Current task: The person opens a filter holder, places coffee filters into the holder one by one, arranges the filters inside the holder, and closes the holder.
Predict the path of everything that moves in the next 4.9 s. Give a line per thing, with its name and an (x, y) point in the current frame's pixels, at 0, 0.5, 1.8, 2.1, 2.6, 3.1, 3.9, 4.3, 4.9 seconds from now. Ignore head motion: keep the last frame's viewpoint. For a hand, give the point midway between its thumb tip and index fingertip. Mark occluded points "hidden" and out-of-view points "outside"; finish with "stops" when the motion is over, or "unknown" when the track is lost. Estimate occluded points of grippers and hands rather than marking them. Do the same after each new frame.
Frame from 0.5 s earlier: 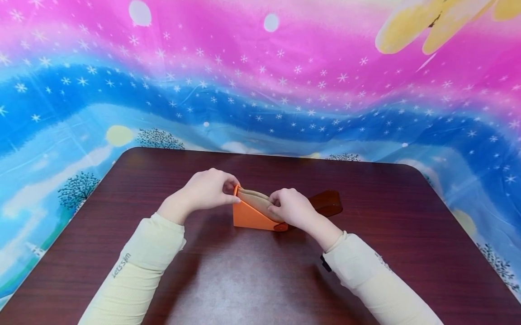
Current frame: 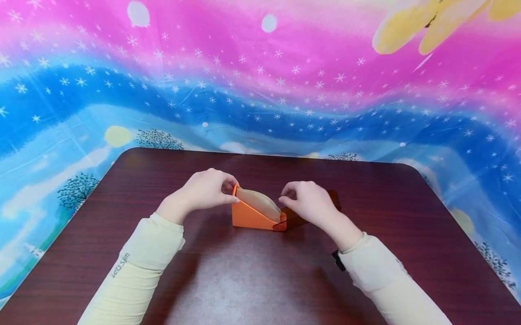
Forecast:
orange filter holder with translucent brown lid: (256, 215) (256, 215) (258, 212) (257, 212) (258, 211) (260, 210) (265, 209) (265, 209) hidden
right hand: (283, 198) (321, 198) (281, 199) (275, 200) stops

